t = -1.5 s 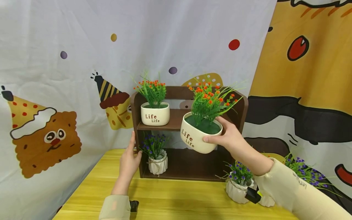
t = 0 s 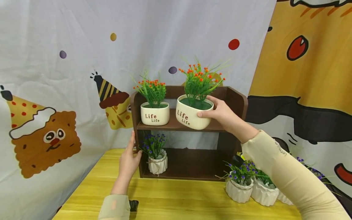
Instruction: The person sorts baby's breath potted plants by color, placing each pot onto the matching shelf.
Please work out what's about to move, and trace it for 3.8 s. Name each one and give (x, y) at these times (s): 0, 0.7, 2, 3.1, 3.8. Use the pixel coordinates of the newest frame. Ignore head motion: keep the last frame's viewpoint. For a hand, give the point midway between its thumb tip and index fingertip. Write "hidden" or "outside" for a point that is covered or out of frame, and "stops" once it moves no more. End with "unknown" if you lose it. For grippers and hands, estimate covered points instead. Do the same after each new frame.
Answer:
cream oval 'Life' pot with orange flowers: (194, 113) (190, 115) (188, 118) (190, 116) (185, 115)
right hand: (203, 104) (197, 106) (195, 109) (199, 109) (194, 106)

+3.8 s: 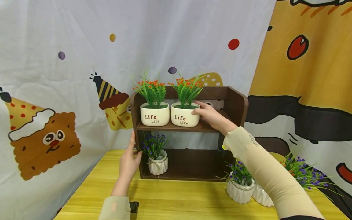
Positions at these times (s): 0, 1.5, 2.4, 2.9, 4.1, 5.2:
right hand: (194, 107) (227, 169) (254, 196) (258, 192) (247, 185) (242, 181)

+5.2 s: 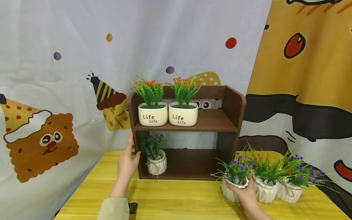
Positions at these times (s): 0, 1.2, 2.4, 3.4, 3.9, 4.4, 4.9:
white ribbed pot with purple flowers: (234, 188) (233, 188) (231, 186) (211, 183) (202, 183) (192, 178) (186, 169)
right hand: (240, 180) (241, 180) (232, 178) (211, 174) (202, 172) (193, 170) (186, 162)

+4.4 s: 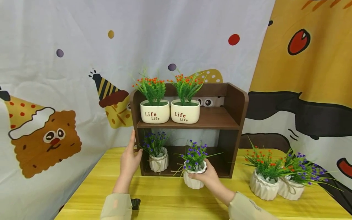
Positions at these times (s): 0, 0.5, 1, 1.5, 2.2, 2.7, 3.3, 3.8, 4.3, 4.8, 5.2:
white ribbed pot with purple flowers: (194, 175) (188, 167) (185, 163) (183, 161) (182, 159) (180, 160) stops
right hand: (195, 167) (188, 160) (186, 155) (185, 152) (183, 151) (182, 152) (181, 153) (183, 153) (185, 154) (204, 162) (224, 169)

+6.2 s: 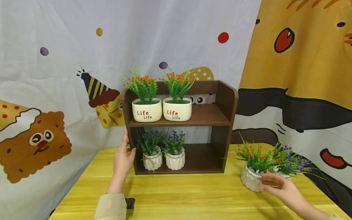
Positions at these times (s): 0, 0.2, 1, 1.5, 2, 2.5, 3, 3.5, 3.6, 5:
white ribbed pot with orange flowers: (254, 178) (254, 178) (254, 178) (252, 177) (252, 177) (251, 175) (252, 171) (253, 169) (252, 169) (238, 158)
right hand: (263, 180) (269, 181) (263, 171) (259, 167) (258, 168) (255, 165) (258, 161) (257, 159) (257, 159) (240, 148)

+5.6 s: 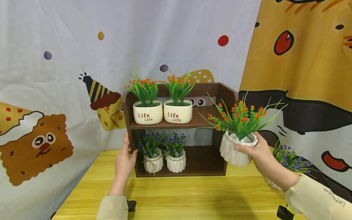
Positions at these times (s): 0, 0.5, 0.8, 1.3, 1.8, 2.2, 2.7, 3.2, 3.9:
white ribbed pot with orange flowers: (238, 149) (232, 137) (228, 128) (222, 119) (216, 110) (213, 104) (210, 101) (210, 102) (209, 106)
right hand: (240, 139) (234, 125) (230, 117) (222, 107) (217, 97) (213, 92) (211, 90) (210, 91) (210, 95)

